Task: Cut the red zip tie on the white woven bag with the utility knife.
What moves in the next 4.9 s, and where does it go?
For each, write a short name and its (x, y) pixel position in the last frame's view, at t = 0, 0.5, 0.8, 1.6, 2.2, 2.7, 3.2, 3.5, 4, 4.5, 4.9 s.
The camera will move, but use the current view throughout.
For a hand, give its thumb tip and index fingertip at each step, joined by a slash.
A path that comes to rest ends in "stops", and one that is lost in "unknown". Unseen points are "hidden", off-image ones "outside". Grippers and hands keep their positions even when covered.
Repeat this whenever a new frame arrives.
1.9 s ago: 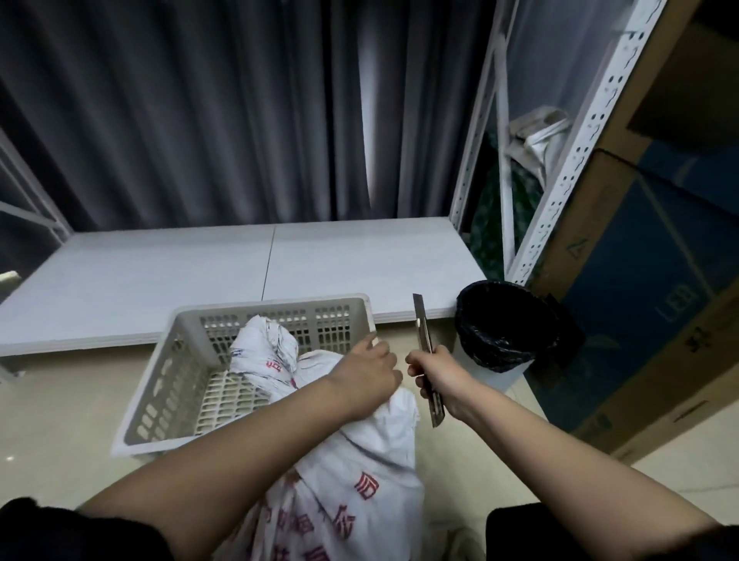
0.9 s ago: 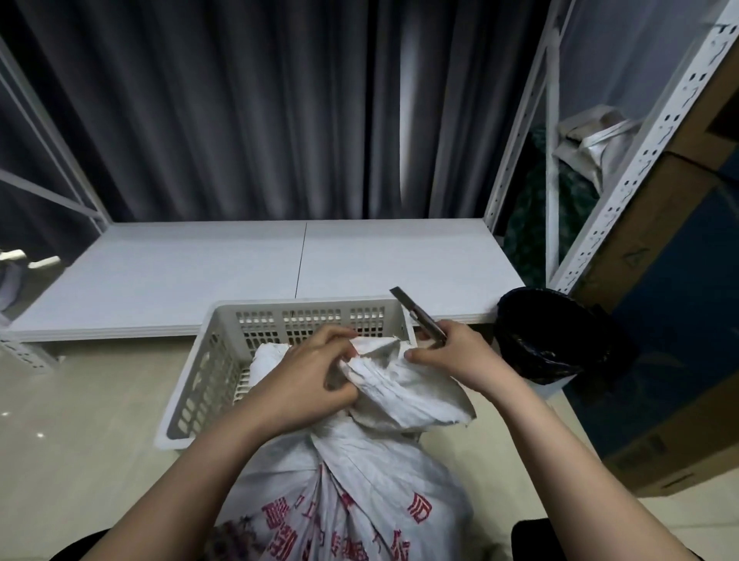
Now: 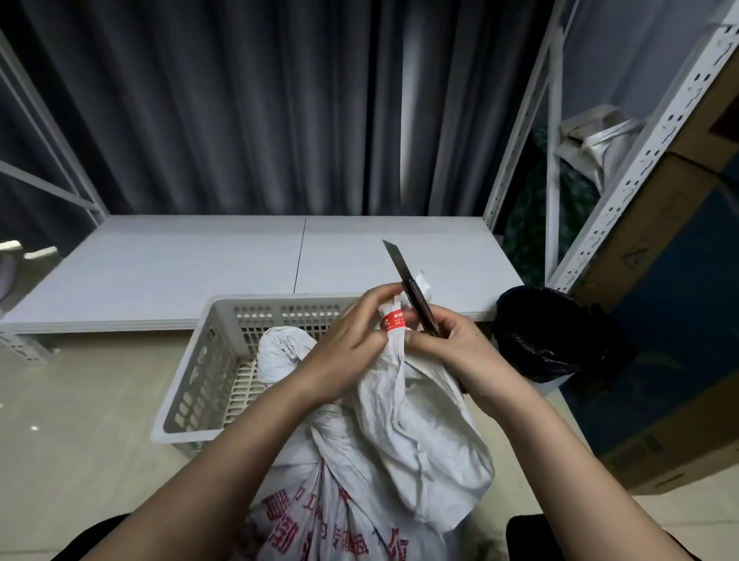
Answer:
metal utility knife: (417, 298) (444, 329) (415, 336) (421, 325) (427, 318) (477, 306) (423, 326) (440, 319) (464, 286) (411, 366) (384, 364)
white woven bag with red print: (360, 463) (351, 470) (347, 477) (339, 481) (347, 479) (349, 481) (341, 483) (349, 484) (339, 484) (334, 487) (338, 491)
left hand: (387, 332)/(408, 285) (341, 342)/(352, 314) (389, 357)/(357, 322) (350, 345)/(353, 347) (339, 327)/(341, 325) (319, 314)/(308, 324) (342, 319)/(325, 328) (340, 319)/(324, 338) (335, 323)/(319, 337) (335, 325)/(317, 330) (342, 328)/(324, 339)
right hand: (392, 334)/(388, 321) (401, 347)/(418, 341) (377, 344)/(369, 350) (384, 337)/(386, 342) (413, 341)/(413, 335) (461, 321)/(464, 326) (374, 348)/(400, 350) (395, 347)/(425, 337) (461, 304)/(446, 305) (406, 367)/(398, 360) (388, 384)/(388, 380)

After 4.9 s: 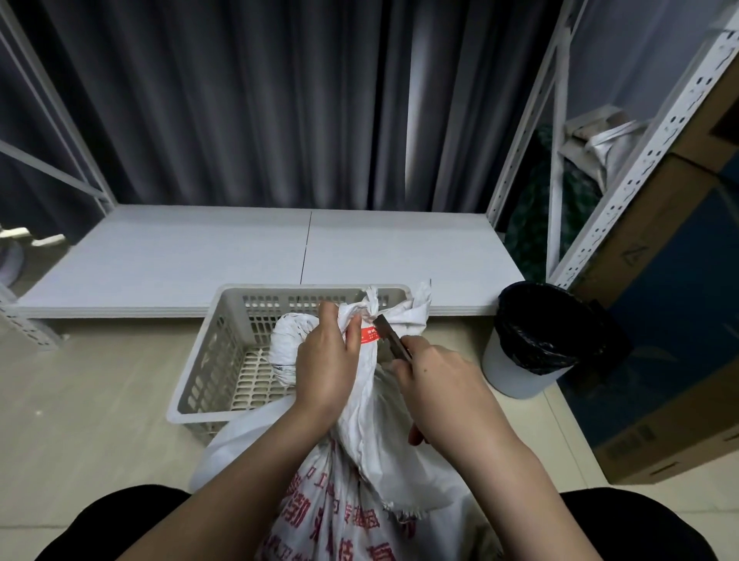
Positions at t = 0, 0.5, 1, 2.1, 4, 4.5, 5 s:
metal utility knife: (397, 346) (390, 349) (375, 352) (488, 345) (480, 481) (483, 474) (488, 464)
white woven bag with red print: (352, 463) (347, 467) (347, 469) (357, 413) stops
left hand: (356, 312)/(338, 323) (359, 315)/(343, 318) (366, 321)/(352, 324) (458, 345)/(460, 352) unknown
right hand: (401, 363)/(401, 361) (408, 360)/(400, 354) (398, 361)/(388, 354) (488, 333)/(485, 331) (489, 468)/(492, 463) unknown

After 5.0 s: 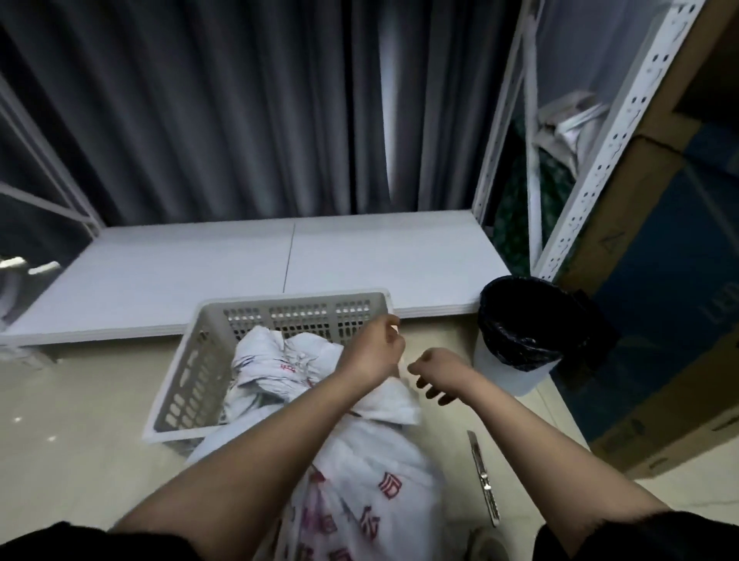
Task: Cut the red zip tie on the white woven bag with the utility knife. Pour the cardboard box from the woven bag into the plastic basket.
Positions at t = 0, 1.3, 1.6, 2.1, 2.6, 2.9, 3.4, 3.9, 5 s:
white woven bag with red print: (341, 457) (318, 420) (335, 411) (334, 414) (308, 436) (286, 414) (293, 399) (299, 446) (302, 489)
left hand: (395, 332)/(397, 321) (312, 353)/(319, 307) (273, 341)/(277, 298) (317, 341)/(337, 353) (266, 334)/(288, 350) (213, 340)/(242, 351) (120, 332)/(143, 330) (142, 388)/(154, 387) (209, 538)/(225, 497)
right hand: (406, 367)/(413, 374) (350, 310)/(335, 313) (357, 323)/(336, 333) (339, 314)/(338, 317) (303, 314)/(297, 313) (326, 292)/(313, 278) (399, 312)/(397, 313) (377, 373)/(381, 383) (395, 460)/(408, 484)

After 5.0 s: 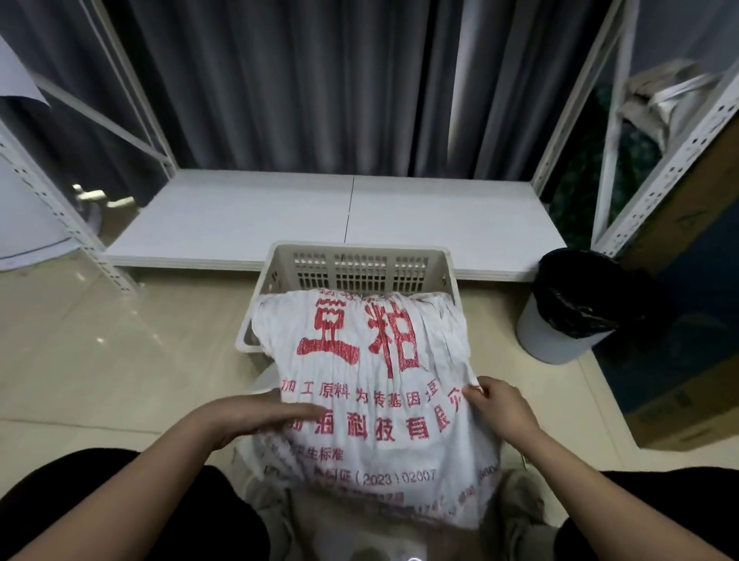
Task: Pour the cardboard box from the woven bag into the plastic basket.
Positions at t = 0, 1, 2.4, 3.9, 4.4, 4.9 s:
white woven bag with red print: (369, 405) (374, 404) (387, 362) (378, 210) (369, 157) (366, 132)
left hand: (331, 409)/(327, 390) (300, 318)/(299, 316) (382, 369)/(386, 366) (255, 125)/(256, 134) outside outside
right hand: (463, 386)/(474, 406) (407, 431)/(426, 432) (397, 251)/(409, 237) (480, 47)/(484, 40) (505, 6)/(509, 4) outside

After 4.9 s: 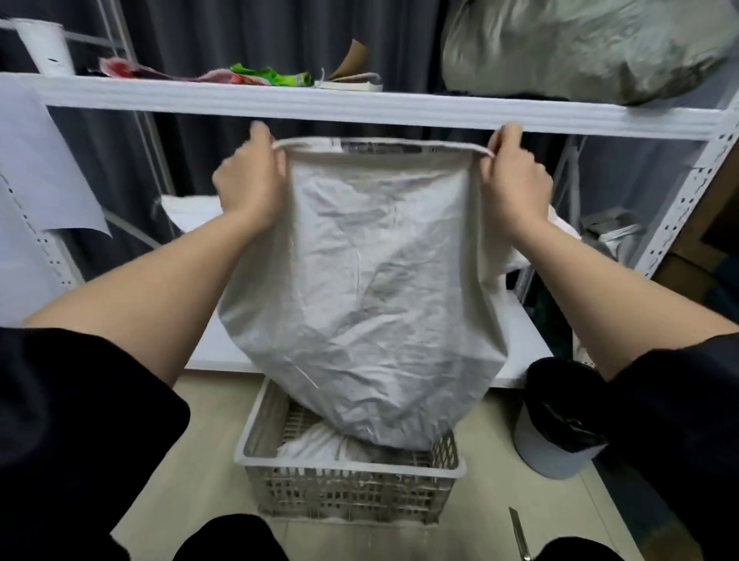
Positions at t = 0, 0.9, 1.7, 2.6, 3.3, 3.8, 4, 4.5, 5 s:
white woven bag with red print: (369, 289) (369, 371) (369, 380) (386, 392) (377, 386) (377, 391) (378, 382) (370, 295) (368, 300)
left hand: (276, 150)/(261, 143) (313, 267)/(335, 259) (368, 334)/(371, 278) (357, 292)/(373, 298) (361, 334)/(347, 292) (323, 331)/(332, 320) (325, 318)/(332, 310) (306, 196)/(309, 180) (306, 196)/(311, 181)
right hand: (494, 155)/(500, 146) (387, 327)/(378, 293) (402, 298)/(406, 296) (380, 350)/(399, 324) (405, 330)/(392, 325) (390, 337)/(382, 324) (396, 344)/(415, 312) (426, 232)/(416, 218) (449, 202)/(441, 196)

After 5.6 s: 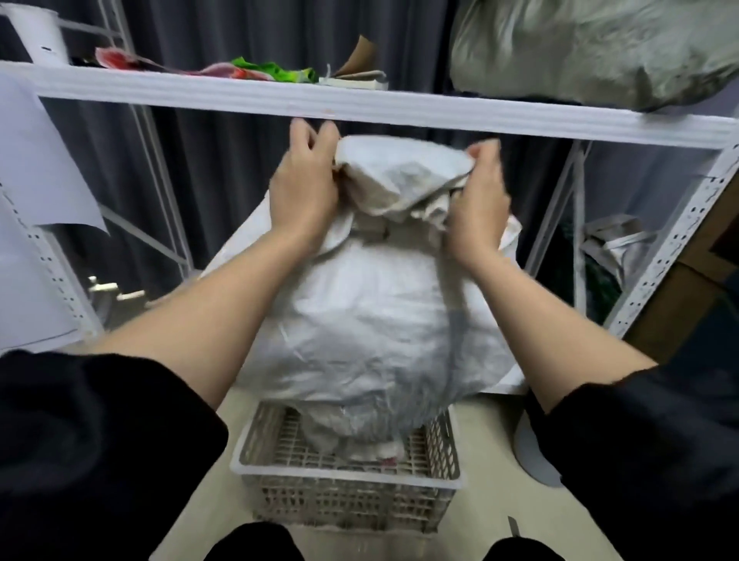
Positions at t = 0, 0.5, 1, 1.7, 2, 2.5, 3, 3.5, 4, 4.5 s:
white woven bag with red print: (375, 301) (370, 362) (375, 385) (378, 398) (370, 397) (370, 339) (375, 322) (372, 325) (372, 317) (353, 385)
left hand: (320, 163)/(322, 148) (317, 245)/(325, 234) (325, 263)/(337, 276) (346, 362)/(335, 299) (319, 338)/(319, 326) (307, 236)/(306, 231) (295, 217)/(298, 209) (303, 217)/(307, 205) (292, 213)/(300, 191) (282, 287)/(289, 272)
right hand: (468, 178)/(462, 161) (427, 278)/(430, 270) (393, 339)/(405, 289) (410, 325)/(399, 315) (397, 361)/(394, 320) (468, 269)/(464, 258) (461, 236)/(474, 220) (466, 235)/(474, 218) (463, 226)/(474, 206) (393, 335)/(389, 317)

